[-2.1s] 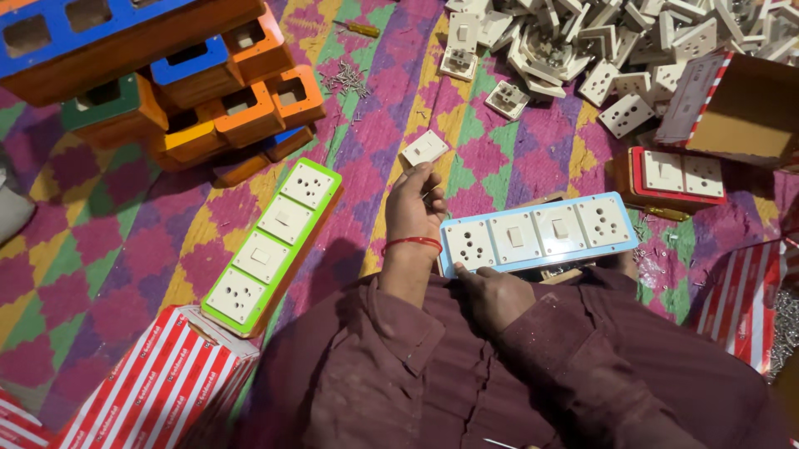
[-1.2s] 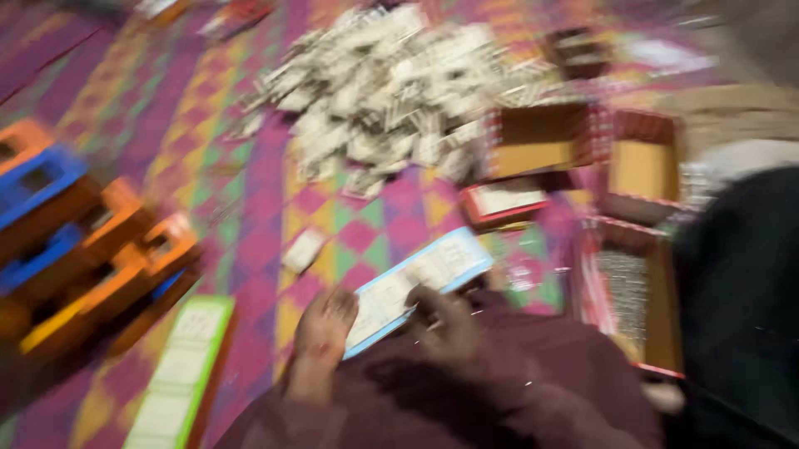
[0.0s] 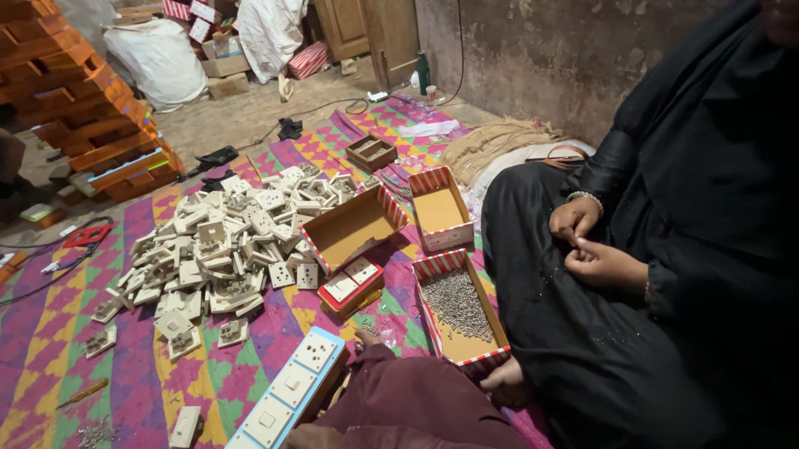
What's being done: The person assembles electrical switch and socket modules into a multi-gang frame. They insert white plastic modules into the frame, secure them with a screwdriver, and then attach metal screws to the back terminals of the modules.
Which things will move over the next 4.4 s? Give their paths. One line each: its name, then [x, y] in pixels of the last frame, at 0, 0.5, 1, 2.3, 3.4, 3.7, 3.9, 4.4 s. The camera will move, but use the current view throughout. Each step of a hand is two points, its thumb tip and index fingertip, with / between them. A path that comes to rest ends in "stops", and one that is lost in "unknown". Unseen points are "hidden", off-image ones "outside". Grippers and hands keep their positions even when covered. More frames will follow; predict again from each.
light blue switch and socket panel: [282, 399] [282, 399] [280, 423] [283, 425] [281, 417] stops
left hand: [300, 404]/[324, 396] [315, 405]/[342, 397] outside/[309, 441] [272, 410]/[267, 401] outside outside outside/[135, 446] outside/[138, 445]
right hand: [552, 219]/[556, 234] [539, 217]/[545, 235] [557, 266]/[558, 265] [341, 400]/[340, 387] outside outside outside outside

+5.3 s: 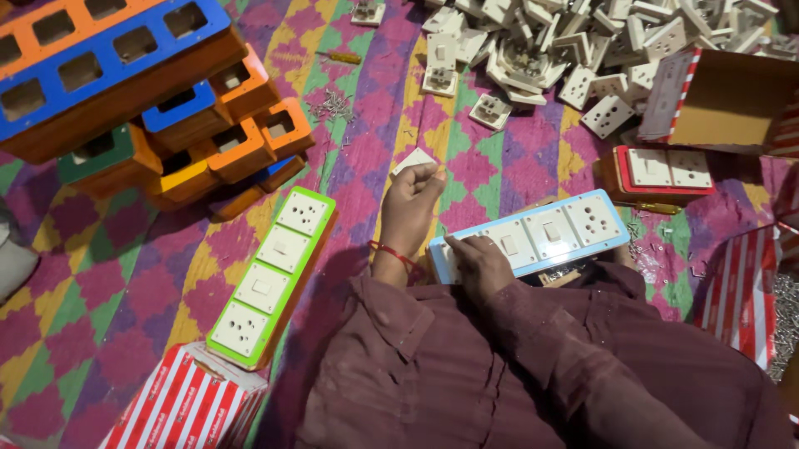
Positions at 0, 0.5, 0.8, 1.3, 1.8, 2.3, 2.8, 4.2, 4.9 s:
light blue switch and socket panel: [529, 238] [529, 238] [529, 238] [529, 238] [529, 238] [525, 246] [513, 250] [486, 253] [467, 292]
left hand: [440, 176]/[437, 170] [442, 177]/[438, 170] [440, 180]/[436, 174] [438, 184]/[435, 178] [441, 183]/[437, 175] [508, 246]/[485, 211] [515, 301]/[527, 224] [460, 280]/[508, 215] [473, 239]/[422, 215]
right hand: [463, 261]/[448, 235] [449, 276]/[440, 242] [446, 275]/[445, 253] [448, 280]/[445, 247] [447, 284]/[440, 249] [615, 231]/[624, 202] [611, 235]/[614, 211] [610, 295]/[585, 278] [539, 406]/[530, 385]

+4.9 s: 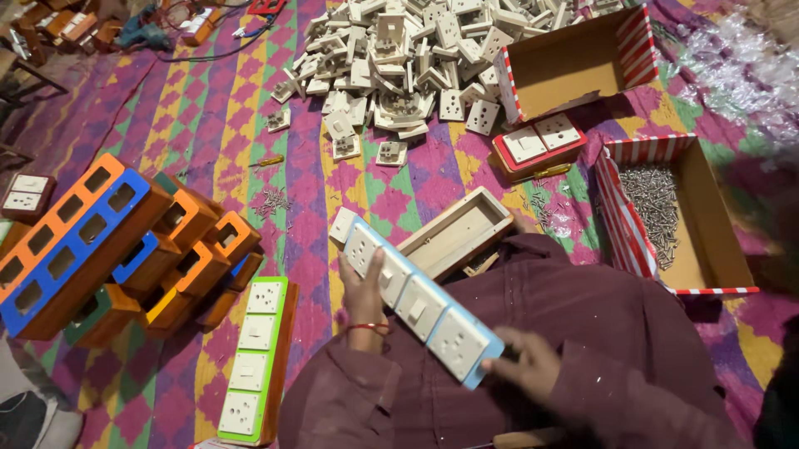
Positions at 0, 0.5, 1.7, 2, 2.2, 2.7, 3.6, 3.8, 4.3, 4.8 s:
light blue switch and socket panel: [409, 297] [411, 337] [402, 319] [406, 324] [412, 331] [415, 331] stops
long orange wooden box: [447, 239] [447, 239] [410, 225] stops
left hand: [379, 254]/[343, 251] [417, 288]/[375, 244] [406, 280]/[369, 229] [407, 281]/[372, 234] [420, 285]/[383, 239] [424, 286]/[401, 240] [430, 280]/[410, 233] [432, 281]/[414, 239] stops
right hand: [484, 366]/[475, 351] [473, 412]/[476, 406] [443, 218]/[432, 202] [472, 237]/[469, 234] [472, 262]/[458, 251] [460, 233]/[457, 229] [437, 238]/[433, 234] [436, 239]/[431, 234] [433, 240]/[429, 233] [430, 237]/[428, 240]

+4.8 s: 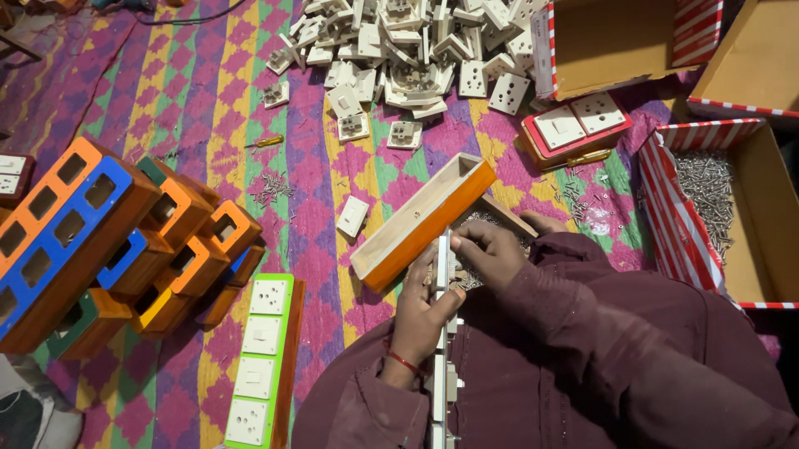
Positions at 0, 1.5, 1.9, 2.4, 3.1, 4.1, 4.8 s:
light blue switch and socket panel: [442, 349] [441, 347] [436, 358] [428, 355] [417, 349] [421, 351] [422, 353]
left hand: [459, 293]/[440, 244] [455, 290]/[433, 242] [445, 296]/[426, 243] [440, 287]/[420, 241] stops
right hand: [454, 242]/[452, 244] [505, 223]/[492, 216] [498, 259]/[497, 256] [471, 237]/[473, 233] [441, 257]/[436, 250] [440, 256]/[436, 253] [441, 263]/[434, 255]

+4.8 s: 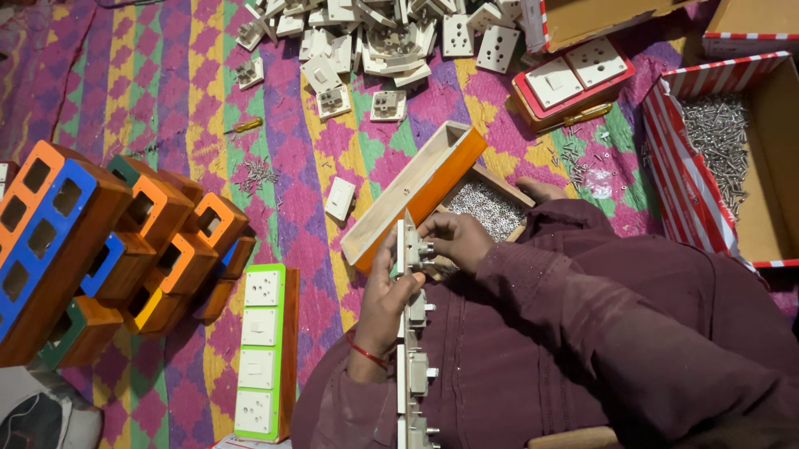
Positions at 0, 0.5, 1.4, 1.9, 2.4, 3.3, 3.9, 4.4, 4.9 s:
light blue switch and socket panel: [409, 344] [408, 341] [417, 294] [415, 252] [414, 220] [421, 226] hidden hidden [447, 250]
right hand: [427, 246]/[419, 238] [428, 254]/[421, 240] [438, 253]/[428, 240] [456, 226]/[451, 226] outside outside outside outside [647, 212]/[648, 209]

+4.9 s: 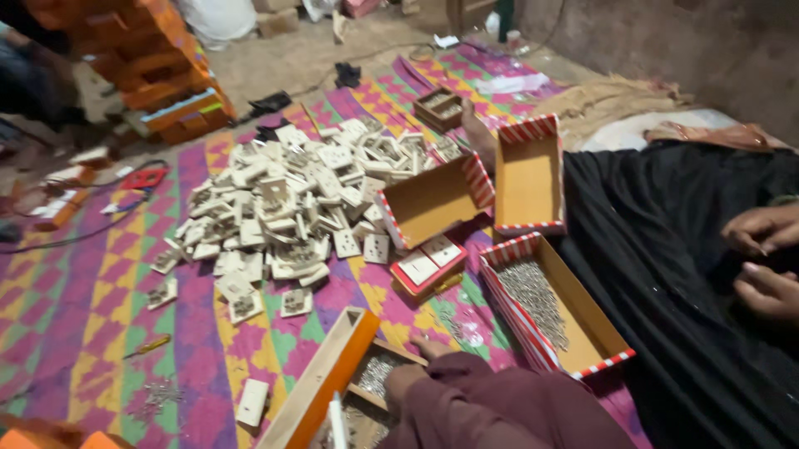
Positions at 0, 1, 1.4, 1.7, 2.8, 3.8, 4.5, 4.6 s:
light blue switch and socket panel: [338, 424] outside outside outside outside outside stops
left hand: [350, 397]/[316, 376] outside/[300, 426] [329, 447]/[297, 427] [332, 447]/[297, 423] [329, 448]/[304, 439] outside/[299, 438] stops
right hand: [475, 345]/[475, 343] [341, 431]/[338, 428] [328, 432]/[321, 430] [328, 428]/[321, 426] [331, 427]/[319, 414] [339, 435]/[314, 425] [337, 431]/[313, 424] [339, 428]/[312, 421]

